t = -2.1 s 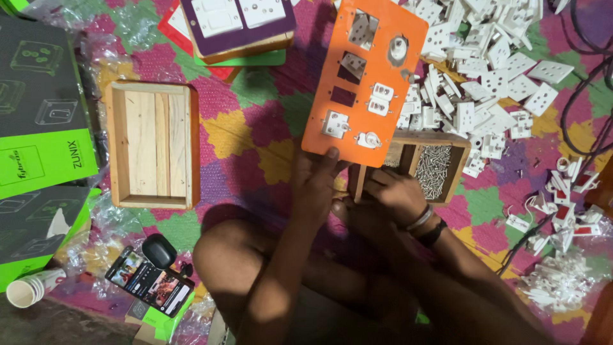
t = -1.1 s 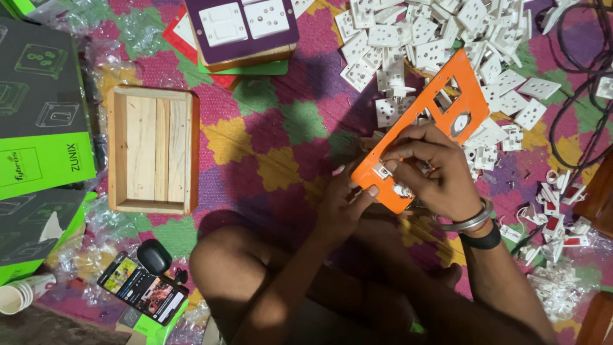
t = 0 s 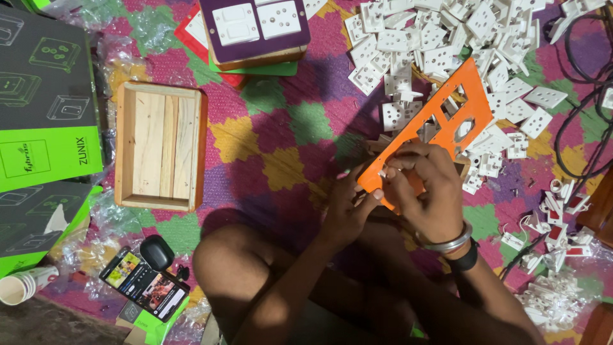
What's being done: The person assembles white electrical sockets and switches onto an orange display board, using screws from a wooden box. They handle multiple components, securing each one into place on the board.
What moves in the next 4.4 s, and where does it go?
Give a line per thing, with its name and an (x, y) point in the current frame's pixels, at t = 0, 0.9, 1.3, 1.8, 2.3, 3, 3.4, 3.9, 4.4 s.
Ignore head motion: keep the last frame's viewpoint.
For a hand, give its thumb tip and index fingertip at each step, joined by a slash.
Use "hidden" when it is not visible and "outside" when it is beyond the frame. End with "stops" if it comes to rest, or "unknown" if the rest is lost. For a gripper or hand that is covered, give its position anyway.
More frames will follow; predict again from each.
orange display board: (428, 134) (440, 138) (446, 134) (434, 140) (340, 126) (351, 126) (369, 136) (395, 145) (403, 146)
narrow white switch: hidden hidden hidden hidden hidden (477, 110) (461, 149) (397, 184) (398, 174)
left hand: (381, 193)/(379, 162) (388, 198)/(388, 167) (392, 200)/(394, 167) (337, 172)/(320, 141) (269, 155)/(293, 131) (281, 149)/(302, 130) (303, 152)/(321, 139) (325, 157)/(339, 141) (333, 157)/(355, 150)
right hand: (394, 174)/(396, 162) (399, 168)/(419, 164) (409, 168)/(430, 163) (456, 182)/(454, 167) (472, 123)/(461, 129) (497, 106)/(489, 104) (484, 150)/(478, 143) (409, 177)/(404, 167) (391, 185)/(402, 169)

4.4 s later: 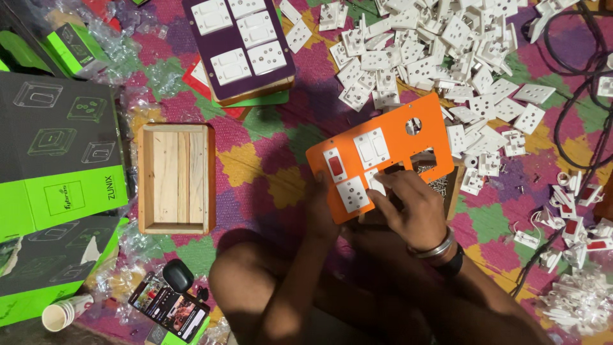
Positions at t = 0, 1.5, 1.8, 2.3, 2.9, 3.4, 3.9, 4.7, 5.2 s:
orange display board: (381, 156) (370, 154) (369, 155) (377, 157) (382, 155) (385, 158) (347, 141) (378, 157) (390, 164)
narrow white switch: (374, 182) (367, 181) (367, 181) (373, 184) (378, 182) (383, 185) (349, 169) (375, 183) (385, 190)
left hand: (318, 175)/(340, 166) (311, 174)/(324, 161) (309, 172)/(322, 160) (316, 173)/(338, 165) (323, 175)/(345, 166) (327, 181)/(347, 170) (291, 174)/(300, 159) (321, 176)/(340, 168) (338, 181)/(352, 178)
right hand: (370, 193)/(378, 177) (431, 195)/(433, 188) (430, 195)/(436, 191) (395, 210)/(390, 202) (388, 200)/(386, 196) (389, 197)/(401, 199) (421, 198)/(424, 187) (427, 198)/(422, 192) (394, 184)/(391, 179)

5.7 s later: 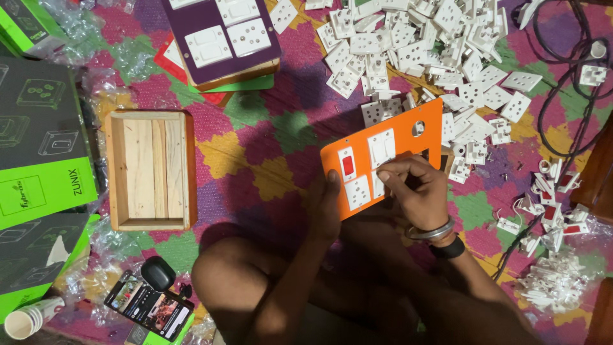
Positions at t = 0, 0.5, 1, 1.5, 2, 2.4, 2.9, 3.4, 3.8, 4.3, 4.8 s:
orange display board: (383, 156) (386, 153) (393, 144) (405, 162) (333, 129) (326, 127) (338, 130) (338, 131) (360, 137) (372, 146) (370, 146)
narrow white switch: (377, 185) (379, 183) (385, 168) (394, 183) (311, 148) (302, 139) (318, 142) (323, 143) (344, 155) (359, 161) (356, 161)
left hand: (331, 172)/(349, 171) (333, 173)/(350, 166) (330, 170)/(328, 155) (379, 207)/(396, 183) (307, 183)/(304, 163) (299, 185)/(294, 152) (312, 187)/(314, 162) (324, 193)/(325, 186) (331, 210)/(335, 194) (345, 204)/(350, 198) (343, 199)/(349, 187)
right hand: (382, 175)/(382, 172) (384, 171)/(401, 176) (437, 155)/(431, 149) (441, 151)/(437, 149) (389, 137)/(392, 127) (372, 205)/(360, 191) (366, 202)/(357, 193) (370, 193)/(372, 189) (387, 175)/(386, 173) (375, 175)/(375, 168) (371, 173)/(371, 165)

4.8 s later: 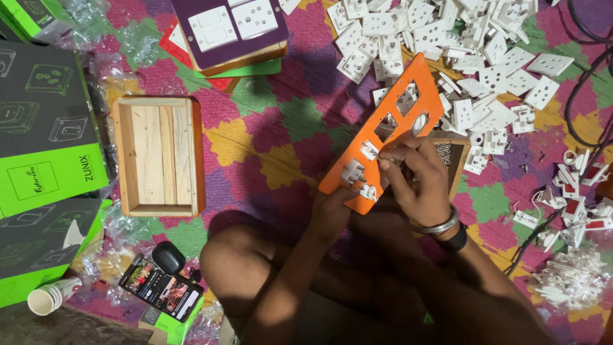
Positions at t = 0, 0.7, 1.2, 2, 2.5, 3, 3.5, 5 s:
left hand: (354, 189)/(360, 177) (356, 192)/(360, 181) (357, 192)/(361, 180) (354, 190)/(358, 177) (356, 195)/(359, 183) (357, 198)/(360, 187) (358, 188)/(359, 179) (365, 196)/(368, 190)
right hand: (384, 163)/(384, 155) (384, 167)/(386, 156) (385, 165)/(388, 155) (375, 170)/(391, 156) (381, 171)/(389, 159) (386, 173)/(395, 161) (388, 176)/(392, 163) (390, 164)/(393, 157)

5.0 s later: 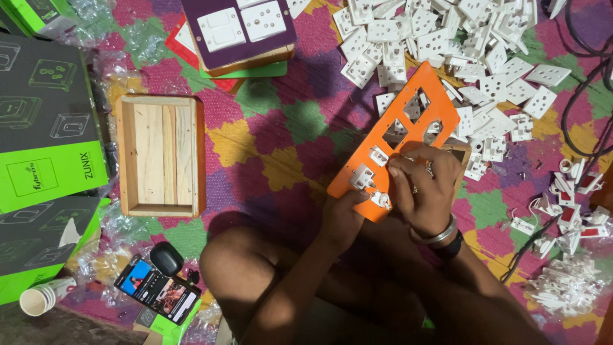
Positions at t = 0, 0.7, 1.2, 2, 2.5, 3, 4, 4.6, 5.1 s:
orange display board: (395, 142) (397, 143) (401, 144) (403, 149) (403, 148) (405, 148) (403, 145) (394, 146) (344, 118)
narrow white switch: (378, 156) (380, 158) (383, 159) (386, 165) (386, 163) (386, 162) (385, 160) (375, 157) (324, 138)
left hand: (367, 199)/(369, 194) (363, 195)/(368, 179) (366, 198)/(371, 185) (365, 201)/(372, 192) (371, 207)/(375, 200) (365, 199)/(372, 185) (367, 198)/(376, 187) (360, 201)/(366, 188) (317, 177)/(314, 155)
right hand: (393, 168)/(396, 162) (383, 171)/(400, 166) (380, 179)/(403, 167) (385, 176)/(403, 172) (389, 176)/(404, 168) (379, 187)/(405, 170) (382, 182)/(403, 168) (401, 176)/(417, 165) (423, 190)/(430, 181)

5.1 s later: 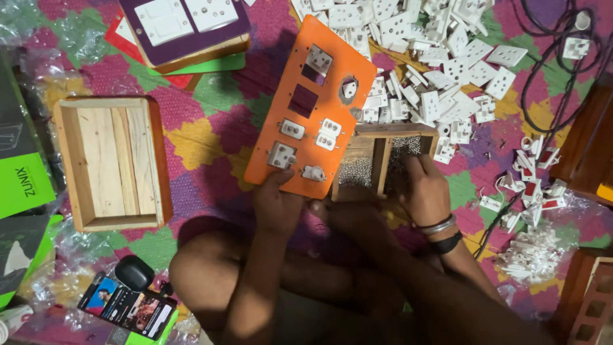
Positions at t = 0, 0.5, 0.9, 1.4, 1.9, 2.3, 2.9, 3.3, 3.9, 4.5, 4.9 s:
orange display board: (311, 107) (317, 105) (317, 108) (333, 111) (374, 132) (374, 135) (377, 136) (380, 133) (366, 127) (305, 127) (314, 128)
narrow white switch: (292, 129) (299, 126) (301, 127) (319, 129) (359, 150) (358, 155) (363, 157) (366, 160) (355, 158) (299, 160) (313, 156)
left hand: (287, 171)/(283, 148) (291, 170)/(294, 151) (293, 171)/(297, 153) (312, 182)/(316, 170) (338, 188)/(344, 179) (339, 190)/(347, 169) (344, 193)/(352, 170) (347, 199)/(354, 155) (302, 162)/(272, 133) (226, 154)/(250, 128) (239, 154)/(268, 131)
right hand: (395, 177)/(402, 167) (396, 180)/(392, 162) (349, 185)/(343, 168) (346, 176)/(346, 167) (360, 150)/(358, 144) (361, 150)/(361, 143) (364, 144)/(376, 137) (372, 148)/(392, 142) (404, 154)/(413, 136) (470, 68)/(477, 69) (474, 91)/(490, 71)

